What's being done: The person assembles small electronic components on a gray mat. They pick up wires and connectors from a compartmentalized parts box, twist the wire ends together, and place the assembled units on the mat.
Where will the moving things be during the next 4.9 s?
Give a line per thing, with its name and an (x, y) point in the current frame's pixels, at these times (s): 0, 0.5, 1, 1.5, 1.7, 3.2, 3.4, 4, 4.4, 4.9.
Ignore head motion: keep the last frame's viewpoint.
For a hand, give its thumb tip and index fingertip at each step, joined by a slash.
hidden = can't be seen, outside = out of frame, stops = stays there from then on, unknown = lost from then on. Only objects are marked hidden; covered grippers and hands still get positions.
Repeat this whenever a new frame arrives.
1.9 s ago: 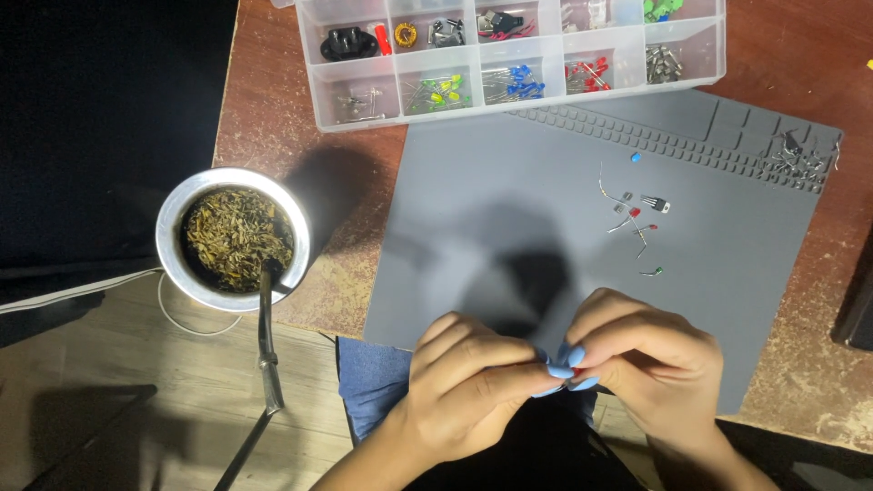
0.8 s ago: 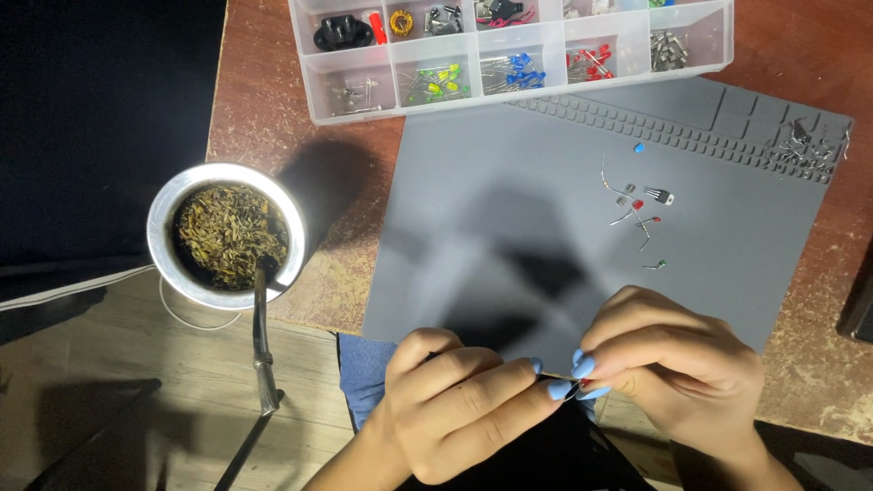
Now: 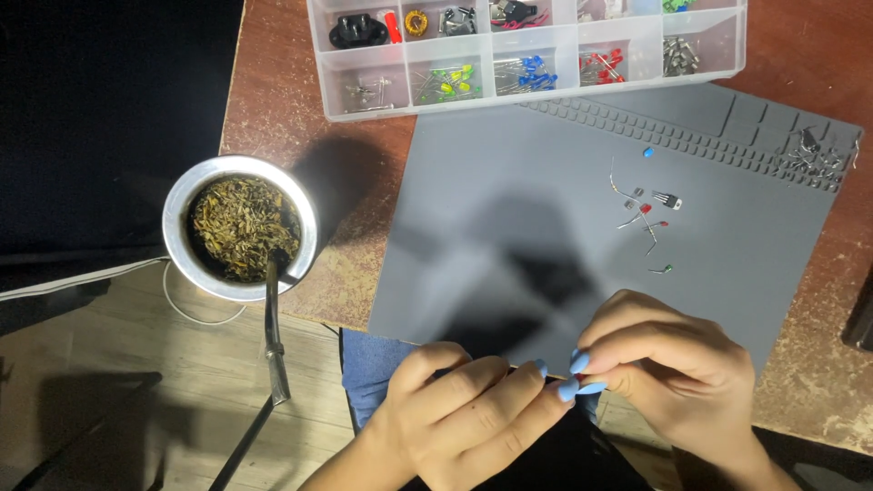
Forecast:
red LED with wire legs: (573, 379) (578, 377) (573, 381) (569, 365) (577, 359) (555, 368) (553, 375) (555, 380) (546, 384) (532, 370)
left hand: (547, 396)/(562, 392) (529, 399)/(540, 402) (536, 391)/(550, 385) (548, 388)/(547, 373) (530, 389)/(549, 351) (498, 382)/(527, 367) (497, 392)/(527, 374) (505, 399)/(526, 376) (485, 404)/(520, 383) (510, 391)/(504, 363)
right hand: (588, 370)/(584, 369) (591, 371)/(589, 362) (588, 383)/(581, 367) (577, 366)/(576, 352) (587, 353)/(584, 340) (565, 354)/(566, 351) (561, 355)/(560, 354) (567, 363)/(562, 362) (560, 360)/(557, 369) (559, 362)/(549, 358)

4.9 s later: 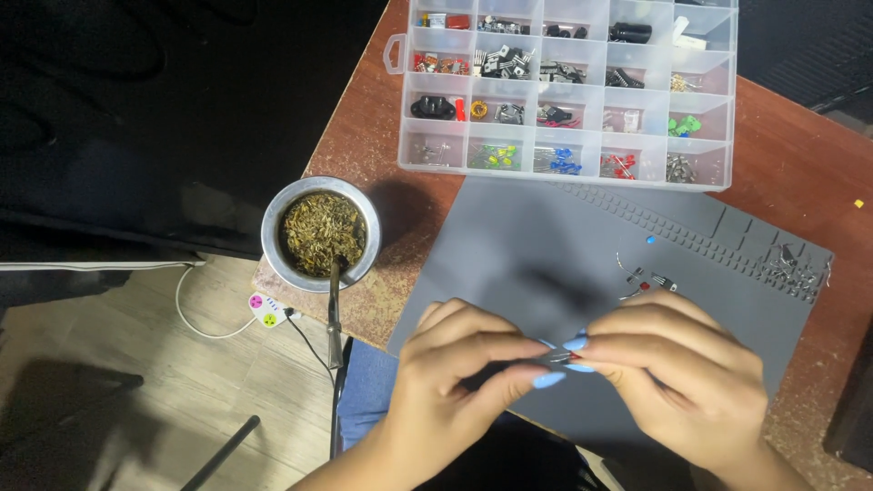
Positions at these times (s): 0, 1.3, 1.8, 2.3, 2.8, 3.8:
red LED with wire legs: (565, 357) (552, 352) (640, 227) (614, 161) hidden hidden
left hand: (545, 372)/(542, 348) (535, 341)/(538, 350) (512, 312)/(519, 298) (502, 309)/(506, 307) (507, 312)/(512, 309) (518, 329)/(525, 326)
right hand: (589, 352)/(580, 351) (569, 350)/(562, 351) (656, 227)/(654, 231) (630, 163)/(627, 157) (655, 198)/(655, 198) (630, 285)/(640, 291)

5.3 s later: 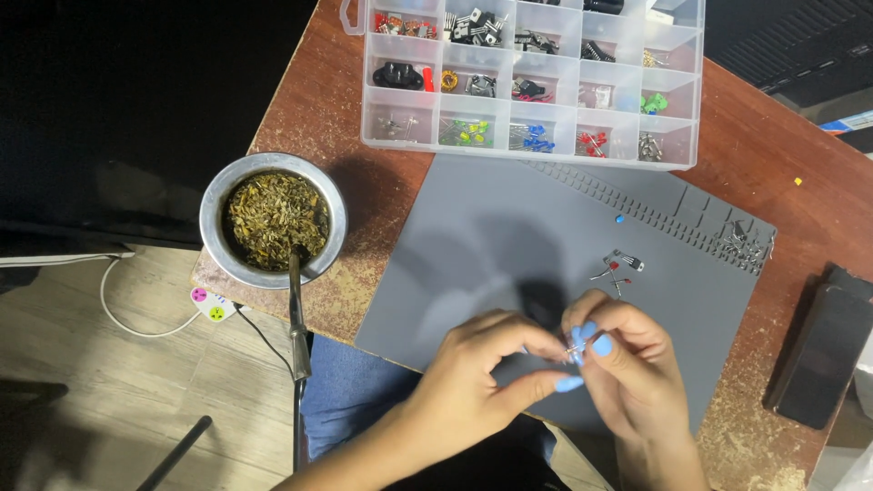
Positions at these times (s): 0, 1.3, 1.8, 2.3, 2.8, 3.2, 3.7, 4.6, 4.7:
small resistor with long leads: (572, 353) hidden (554, 377) (554, 387) (556, 393) (557, 397) (559, 402) (558, 401) (565, 407)
left hand: (571, 379)/(565, 355) (570, 363)/(577, 365) (554, 354)/(555, 357) (564, 365)/(559, 368) (569, 386)/(587, 383) (552, 378)/(579, 392) (568, 376)/(573, 381) (587, 395)/(583, 374) (584, 388)/(586, 383)
right hand: (595, 341)/(586, 345) (581, 369)/(572, 376) (558, 400)/(578, 331) (581, 374)/(580, 372) (595, 395)/(580, 387) (598, 398)/(583, 394) (569, 386)/(576, 379) (596, 391)/(592, 384) (597, 390)/(594, 385)

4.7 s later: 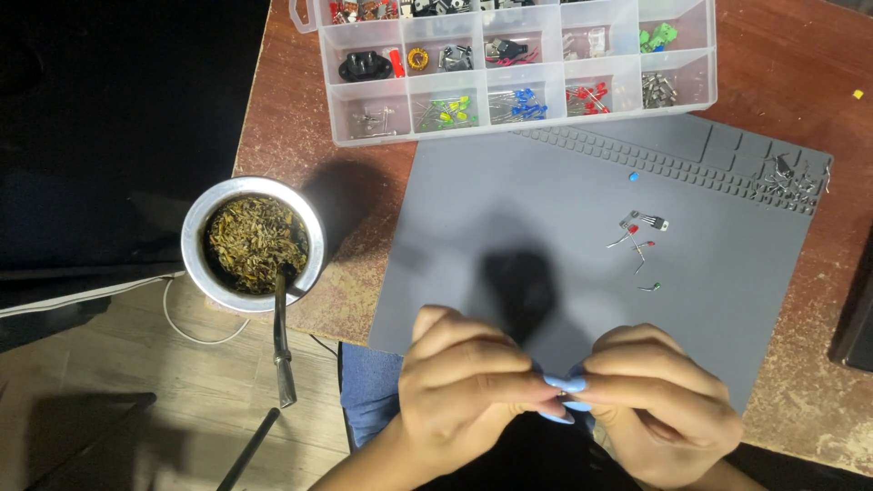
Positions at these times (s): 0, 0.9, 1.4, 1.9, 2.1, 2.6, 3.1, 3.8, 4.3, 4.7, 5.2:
left hand: (553, 389)/(554, 384) (563, 396)/(556, 377) (561, 380)/(551, 386) (554, 382)/(538, 388) (530, 374)/(515, 384) (564, 388)/(558, 385) (551, 373)/(544, 385) (552, 376)/(555, 372) (549, 393)/(541, 373) (565, 399)/(555, 369) (559, 386)/(555, 389)
right hand: (581, 383)/(578, 377) (612, 390)/(591, 386) (560, 398)/(558, 368) (586, 400)/(578, 388) (580, 400)/(582, 386) (580, 401)/(577, 382) (580, 373)/(575, 379) (581, 378)/(587, 375) (589, 387)/(590, 367) (590, 388)/(588, 375) (594, 381)/(591, 381)

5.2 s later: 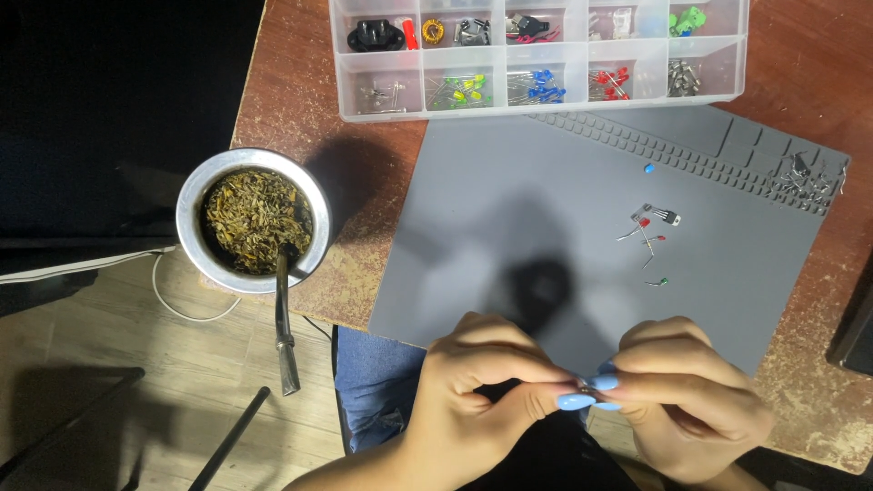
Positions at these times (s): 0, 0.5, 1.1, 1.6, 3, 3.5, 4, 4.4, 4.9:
small resistor with long leads: (587, 389) (583, 385) (579, 381) (588, 398) (590, 237) (661, 132) (732, 29) hidden hidden
left hand: (580, 384)/(576, 387) (576, 384)/(573, 387) (525, 353)/(529, 348) (591, 391)/(581, 389) (517, 336)/(509, 332) (498, 343)/(513, 342) (501, 354)/(507, 342) (516, 328)/(513, 324) (519, 332)/(519, 331)
right hand: (609, 379)/(607, 379) (587, 402)/(589, 380) (619, 376)/(612, 374) (601, 395)/(594, 385) (634, 252)/(629, 253) (765, 87)/(762, 90) (775, 37)/(773, 26) (787, 53)/(764, 30) (743, 290)/(747, 262)

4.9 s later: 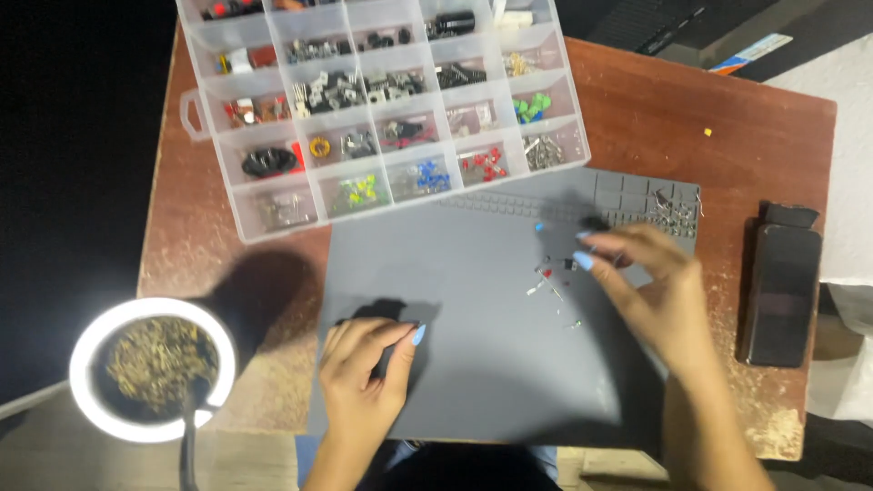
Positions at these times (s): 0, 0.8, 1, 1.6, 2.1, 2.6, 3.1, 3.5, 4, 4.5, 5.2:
small gray metal component: hidden hidden hidden hidden (483, 347) (448, 369) (468, 330) (554, 169) (542, 106) hidden hidden
left hand: (412, 334)/(412, 333) (418, 346)/(420, 345) (420, 349)/(421, 343) (418, 353)/(417, 348) (451, 374)/(448, 373) (446, 372)/(447, 360) (446, 352)/(448, 348) (430, 332)/(431, 329) (430, 324)/(432, 324) (434, 321)/(435, 319) (440, 329)/(439, 327)
right hand: (587, 263)/(583, 239) (536, 252)/(550, 237) (541, 255)/(548, 244) (542, 264)/(541, 259) (498, 327)/(483, 307) (490, 354)/(484, 347) (498, 331)/(493, 323) (563, 189)/(565, 180) (558, 114)/(561, 112) (561, 120)/(530, 134) (558, 276)/(557, 264)

